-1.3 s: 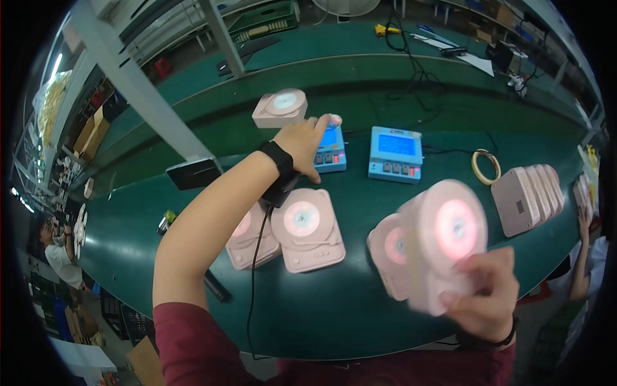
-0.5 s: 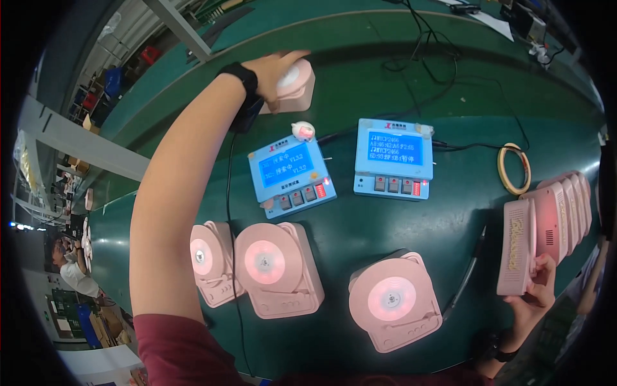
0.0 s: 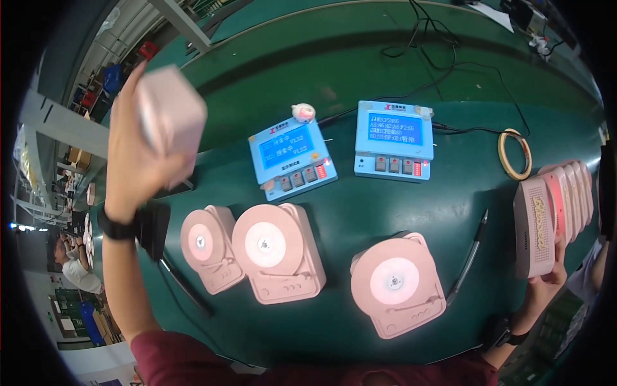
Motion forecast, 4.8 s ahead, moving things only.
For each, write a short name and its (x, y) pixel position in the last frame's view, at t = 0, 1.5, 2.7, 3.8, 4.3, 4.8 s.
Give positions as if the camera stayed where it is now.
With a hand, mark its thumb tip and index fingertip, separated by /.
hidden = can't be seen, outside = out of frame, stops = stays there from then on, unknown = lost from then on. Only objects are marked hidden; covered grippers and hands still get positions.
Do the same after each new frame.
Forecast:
pink turntable-shaped speaker: (535, 228) (557, 213) stops
pink turntable-shaped speaker: (170, 124) (189, 231) (195, 240) hidden (195, 240) (195, 242)
pink turntable-shaped speaker: (397, 285) (397, 285) (398, 258) (395, 250) (404, 250) (400, 244)
left hand: (172, 147)/(146, 63) (177, 256)/(169, 224) (187, 272)/(169, 225) unknown
right hand: (527, 288)/(543, 264) (554, 238)/(566, 224) (392, 307)/(422, 231) (420, 285)/(431, 203) (424, 291)/(440, 204) (418, 283)/(441, 196)

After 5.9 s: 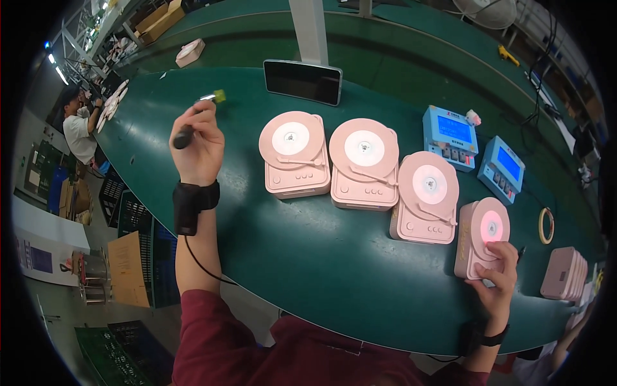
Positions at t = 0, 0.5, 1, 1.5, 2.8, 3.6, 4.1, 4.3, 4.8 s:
pink turntable-shaped speaker: (482, 238) (482, 238) (482, 238) (482, 238) (482, 238) (481, 238) (481, 238) (484, 241) (551, 244)
mallet with black handle and yellow tip: (197, 118) (209, 119) (214, 122) (217, 123) (213, 123) (216, 123) (211, 128) (227, 120) (219, 123)
left hand: (179, 109)/(195, 101) (210, 121)/(220, 107) (217, 120)/(223, 110) (219, 120)/(224, 111) (214, 121)/(219, 113) (218, 119)/(219, 116) (207, 120)/(211, 126) (217, 114)/(218, 122) (202, 115)/(205, 120)

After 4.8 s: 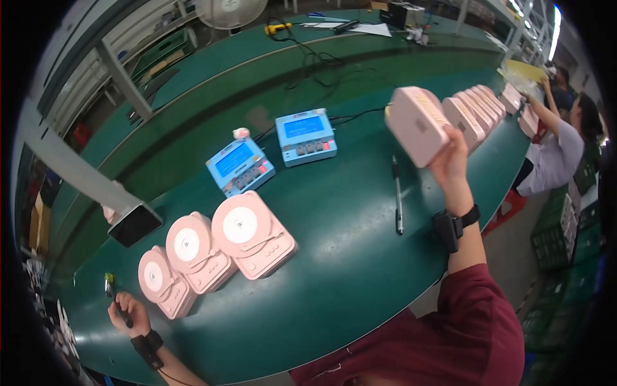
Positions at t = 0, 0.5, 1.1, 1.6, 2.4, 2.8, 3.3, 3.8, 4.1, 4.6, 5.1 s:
pink turntable-shaped speaker: (253, 234) (253, 234) (253, 234) (250, 233) (316, 210) (311, 217) (311, 218) (308, 214) (308, 212) (309, 211) (327, 187)
pink turntable-shaped speaker: (417, 125) (455, 121) (457, 117) (458, 124) stops
pink turntable-shaped speaker: (112, 203) (112, 203) (112, 203) (112, 203) (112, 203) (178, 158) (190, 145) (246, 278) (278, 295) (272, 289) (295, 280)
mallet with black handle and yellow tip: (118, 302) (117, 303) (133, 293) (134, 285) (128, 295) stops
left hand: (111, 300)/(115, 301) (112, 300)/(119, 301) (141, 283)/(137, 276) (148, 285)/(140, 279) (120, 267)/(93, 247) (158, 166)/(171, 138) (175, 161)/(191, 125) (251, 314)/(219, 241) (292, 306)/(250, 270) (251, 312)/(237, 311) (284, 300)/(266, 306)
right hand: (447, 126)/(429, 115) (479, 119)/(468, 114) (476, 105)/(481, 107) (264, 274)/(231, 221) (349, 225)/(331, 180) (346, 226)/(328, 181) (345, 230)/(323, 191) (338, 230)/(317, 192) (335, 227)/(317, 203) (330, 257)/(324, 241) (357, 218)/(355, 203)

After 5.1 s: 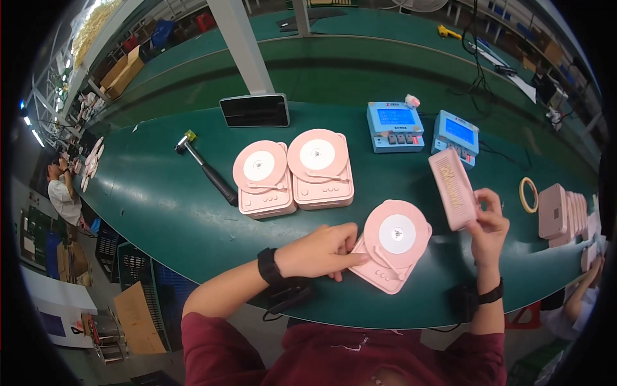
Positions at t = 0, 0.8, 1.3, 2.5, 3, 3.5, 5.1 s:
pink turntable-shaped speaker: (453, 189) (475, 184) (512, 181) (548, 206) (551, 218) (550, 215) (555, 212)
roll of yellowish tape: (528, 195) (528, 195) (528, 195) (528, 195) (528, 195) (528, 195) (480, 179)
left hand: (369, 256)/(344, 253) (368, 259)/(347, 254) (270, 163)/(243, 135) (273, 195)/(237, 145) (269, 194)/(241, 142) (244, 200)/(232, 145) (254, 202)/(245, 147)
right hand: (462, 228)/(469, 215) (498, 212)/(494, 204) (538, 212)/(532, 194) (563, 225)/(558, 218) (555, 220)/(566, 217) (553, 223)/(566, 226) (474, 180)/(478, 176)

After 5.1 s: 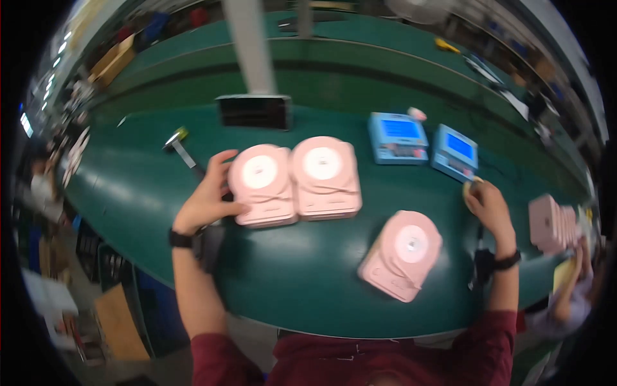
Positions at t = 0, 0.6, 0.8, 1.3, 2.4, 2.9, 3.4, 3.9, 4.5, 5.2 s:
pink turntable-shaped speaker: (262, 185) (256, 188) (264, 187) (260, 180) (527, 210) (532, 222) (535, 225) (534, 225) (537, 223) (537, 221)
left hand: (248, 213)/(238, 153) (254, 210)/(240, 151) (258, 209)/(244, 151) (253, 206)/(239, 148) (327, 212)/(328, 183) (328, 225)/(335, 207) (326, 231)/(334, 205) (325, 235)/(331, 207) (323, 230)/(328, 205) (309, 202)/(286, 153)
right hand: (467, 194)/(470, 191) (289, 229)/(246, 172) (292, 225)/(245, 167) (285, 215)/(241, 163) (531, 225)/(530, 208) (537, 234)/(534, 223) (541, 235)/(550, 225) (538, 230)/(549, 228) stops

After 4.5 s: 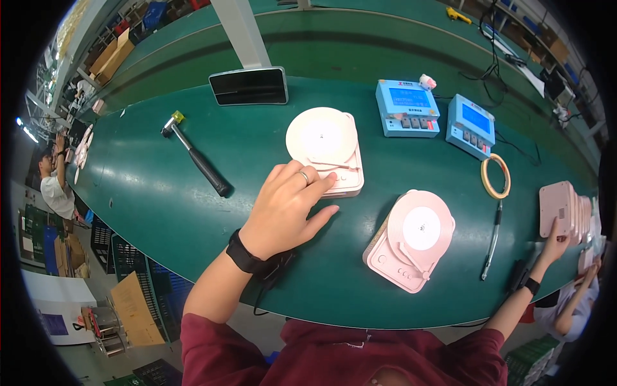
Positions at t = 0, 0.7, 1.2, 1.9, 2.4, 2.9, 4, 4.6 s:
pink turntable-shaped speaker: (556, 210) (556, 208) (556, 209) (554, 204) (553, 197) (553, 197) (556, 211) (556, 211)
pink turntable-shaped speaker: (325, 152) (324, 153) (322, 154) (312, 157) (271, 193) (121, 197) (83, 126) (83, 126)
pink turntable-shaped speaker: (410, 240) (410, 240) (410, 240) (410, 240) (410, 240) (410, 240) (407, 237) (406, 196)
left hand: (328, 209)/(332, 181) (313, 178)/(287, 127) (308, 176)/(291, 131) (322, 197)/(300, 130) (301, 211)/(296, 135) (147, 217)/(121, 198) (377, 277)/(426, 200) (376, 206)/(375, 155)
right hand: (558, 220)/(564, 223) (556, 219)/(566, 220) (556, 220)/(565, 221) (554, 217)/(561, 219) (563, 197)/(571, 199) (553, 205)/(562, 204) (407, 301)/(438, 214) (434, 216)/(433, 161)

